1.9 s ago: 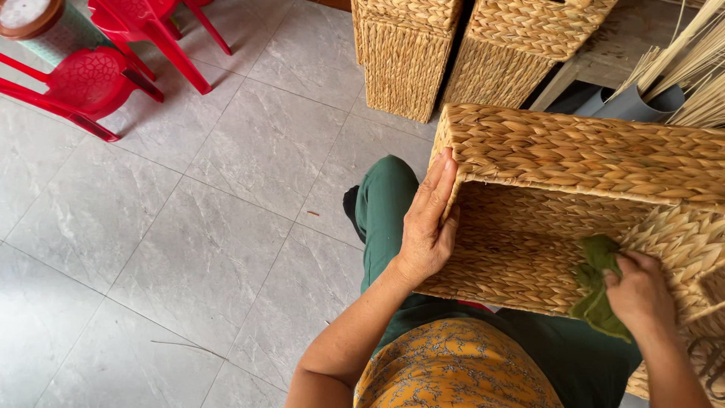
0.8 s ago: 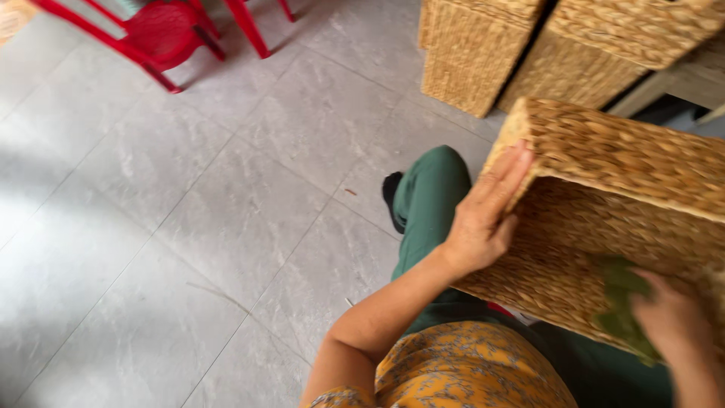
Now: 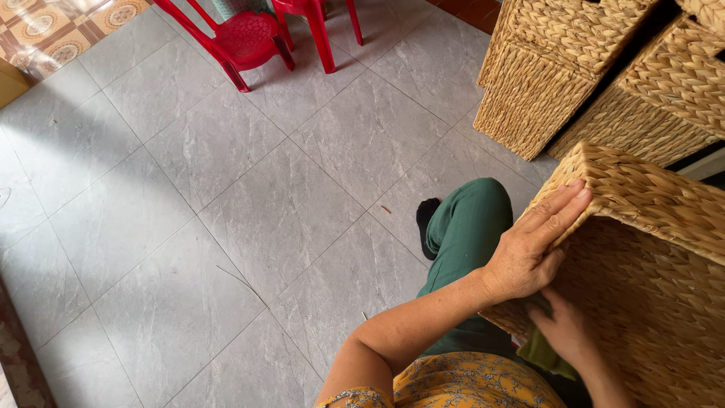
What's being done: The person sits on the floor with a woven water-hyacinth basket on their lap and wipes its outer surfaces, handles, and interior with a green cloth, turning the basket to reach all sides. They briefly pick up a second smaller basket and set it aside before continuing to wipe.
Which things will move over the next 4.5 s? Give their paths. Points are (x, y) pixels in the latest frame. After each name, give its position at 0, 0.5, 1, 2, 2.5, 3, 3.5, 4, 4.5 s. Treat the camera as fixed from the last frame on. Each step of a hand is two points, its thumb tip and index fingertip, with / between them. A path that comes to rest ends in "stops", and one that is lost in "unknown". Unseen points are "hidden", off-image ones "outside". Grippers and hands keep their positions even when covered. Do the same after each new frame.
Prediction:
green cloth: (544, 349) (680, 376) (629, 361) (516, 327) (673, 397) (512, 311) (653, 377) (518, 309) (670, 360)
woven rectangular basket with handles: (629, 278) (628, 276) (675, 303) (638, 303) (630, 305) (633, 305) (633, 311) (623, 300) (630, 296)
left hand: (558, 240)/(584, 199) (557, 245)/(584, 201) (523, 260)/(553, 209) (479, 257)/(496, 213) (485, 261)/(494, 216) (481, 256)/(497, 213) (491, 260)/(503, 216) (472, 252)/(482, 208) (472, 252)/(482, 209)
right hand: (527, 304)/(533, 279) (667, 372)/(683, 345) (508, 312)/(508, 293) (474, 316)/(466, 288) outside/(687, 378) (481, 312)/(471, 285) (662, 390)/(661, 361) (484, 311)/(471, 283) (661, 393)/(651, 356)

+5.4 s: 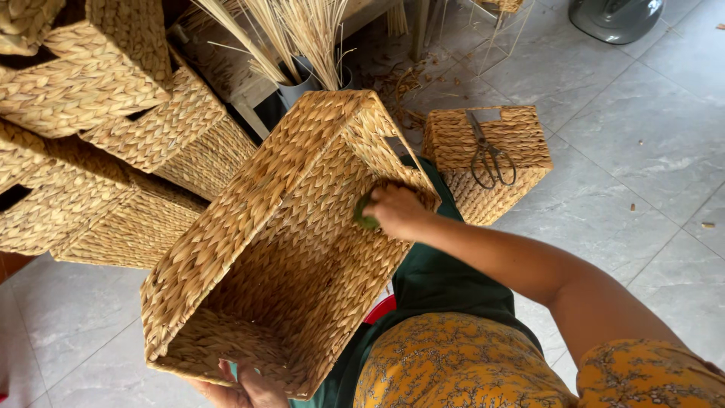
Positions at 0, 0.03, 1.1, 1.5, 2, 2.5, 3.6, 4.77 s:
green cloth: (369, 207) (374, 201) (370, 207) (368, 217) (345, 234) (348, 235) (324, 297) (351, 267)
woven rectangular basket with handles: (292, 244) (293, 245) (307, 233) (300, 239) (266, 228) (288, 218) (273, 226) (260, 246)
left hand: (246, 370)/(192, 359) (246, 369)/(192, 360) (263, 360)/(233, 349) (235, 351)/(222, 324) (168, 294)/(185, 228) (196, 179)/(190, 145) (242, 312)/(179, 303) (237, 324)/(165, 331)
right hand: (384, 224)/(360, 222) (385, 221)/(362, 219) (394, 217)/(365, 216) (381, 223)/(363, 217) (350, 234)/(325, 223) (358, 248)/(343, 238) (352, 296)/(329, 294) (364, 283)/(338, 276)

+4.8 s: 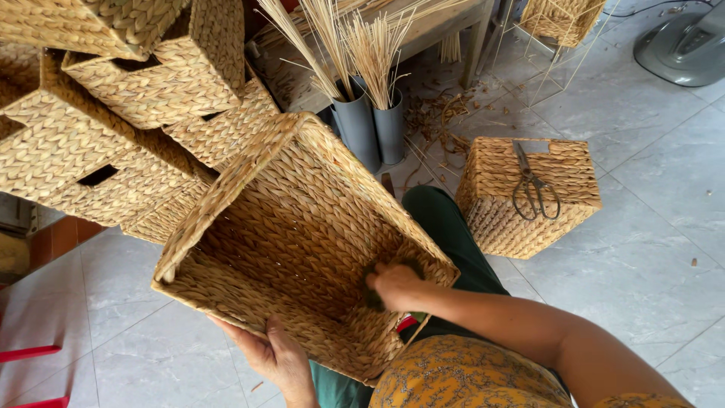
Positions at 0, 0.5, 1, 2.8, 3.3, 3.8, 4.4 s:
green cloth: (385, 283) (369, 311) (367, 318) (353, 234) (352, 225) (354, 265) (356, 239)
woven rectangular basket with handles: (306, 249) (297, 253) (306, 254) hidden hidden (351, 255) (377, 248)
left hand: (275, 321)/(213, 316) (238, 318)/(175, 300) (239, 187)/(215, 170) unknown
right hand: (397, 301)/(372, 291) (382, 313)/(367, 301) (377, 321)/(367, 312) (355, 227)/(346, 224) (310, 241)/(297, 236) (334, 239)/(331, 214) (351, 273)/(331, 272)

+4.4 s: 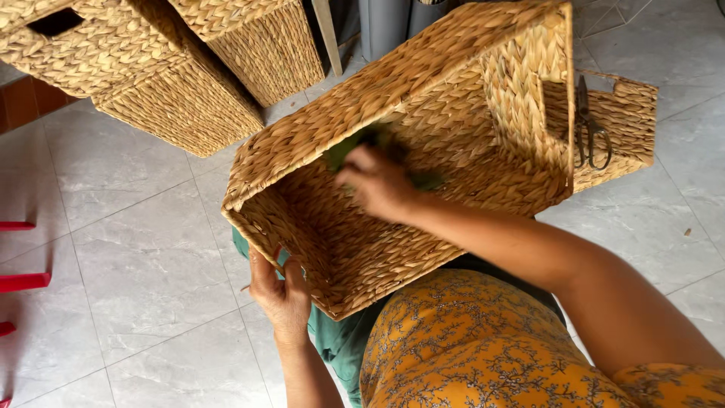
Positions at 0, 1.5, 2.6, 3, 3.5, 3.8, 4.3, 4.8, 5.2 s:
green cloth: (374, 153) (385, 167) (385, 157) (435, 131) (378, 195) (438, 166) (370, 198) (434, 146) (441, 152)
woven rectangular basket with handles: (408, 164) (420, 156) (414, 159) (411, 162) (412, 159) (413, 159) (415, 160) (411, 155) (421, 152)
left hand: (287, 260)/(260, 225) (295, 254)/(280, 222) (292, 249)/(271, 213) (292, 247)/(266, 209) (287, 244)/(265, 211) (297, 244)/(268, 210) (298, 245)/(272, 211) (301, 244)/(278, 210) (316, 244)/(309, 238)
right hand: (362, 189)/(342, 184) (390, 139)/(383, 143) (396, 147)/(381, 143) (457, 151)/(445, 135) (371, 223)/(347, 226) (452, 178)/(445, 182) (364, 214)/(342, 213) (454, 128)/(434, 108) (454, 151)/(452, 138)

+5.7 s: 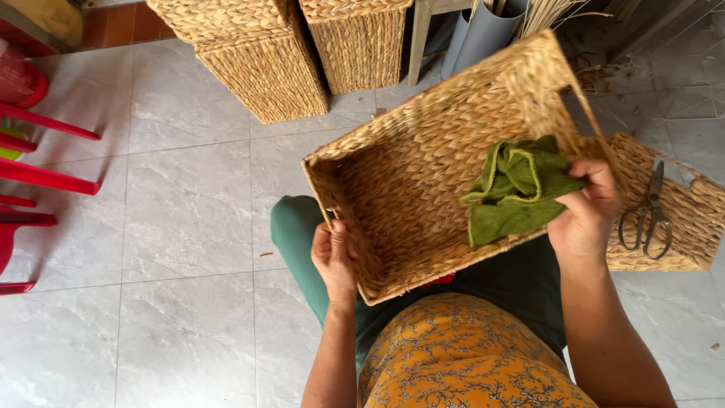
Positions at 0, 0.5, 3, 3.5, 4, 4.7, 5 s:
green cloth: (521, 190) (558, 181) (485, 183) (481, 182) (486, 187) (658, 204) (510, 173)
woven rectangular basket with handles: (453, 176) (261, 145) (249, 151) stops
woven rectangular basket with handles: hidden hidden outside outside (172, 35) (488, 164) (479, 159)
left hand: (337, 222)/(345, 227) (245, 156)/(254, 170) outside unknown
right hand: (557, 191)/(574, 178) (590, 180)/(605, 168) (505, 172)/(500, 161) (503, 172)/(496, 161) (514, 160)/(503, 150) outside/(698, 175) (516, 174)/(523, 141)

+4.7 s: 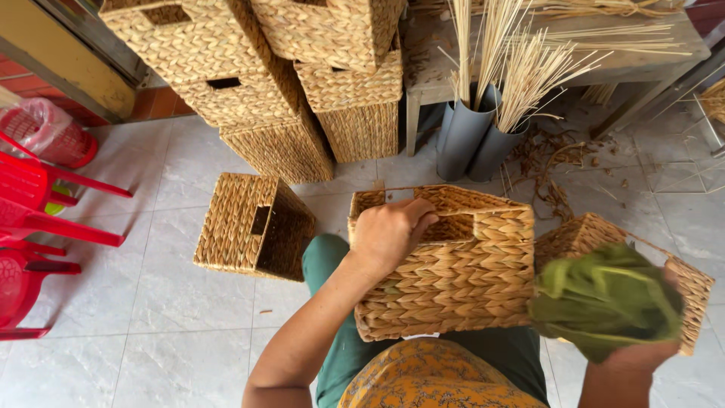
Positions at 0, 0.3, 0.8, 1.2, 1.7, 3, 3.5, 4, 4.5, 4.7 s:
green cloth: (606, 301) (465, 270) (420, 271) (424, 271) (437, 263) (383, 271) (497, 266) (392, 271) (526, 260) (493, 262)
woven rectangular basket with handles: (444, 263) (433, 260) (432, 255) (432, 257) (435, 251) (426, 251) (439, 253) (431, 252) (438, 257) (436, 254)
left hand: (434, 219)/(426, 212) (405, 207)/(398, 199) (352, 191)/(360, 208) (355, 196)/(361, 213) (356, 189)/(368, 206) (344, 188)/(358, 202) (360, 188)/(374, 204) (340, 189)/(359, 202) (354, 194)/(371, 208) (349, 192)/(368, 207)
right hand: (664, 299)/(636, 277) (471, 271)/(473, 244) (381, 289)/(369, 261) (422, 272)/(407, 265) (422, 277)/(413, 270) (342, 324)/(329, 315) (495, 279)/(493, 266) (357, 314)/(338, 296) (523, 266)/(534, 251) (491, 276)/(497, 266)

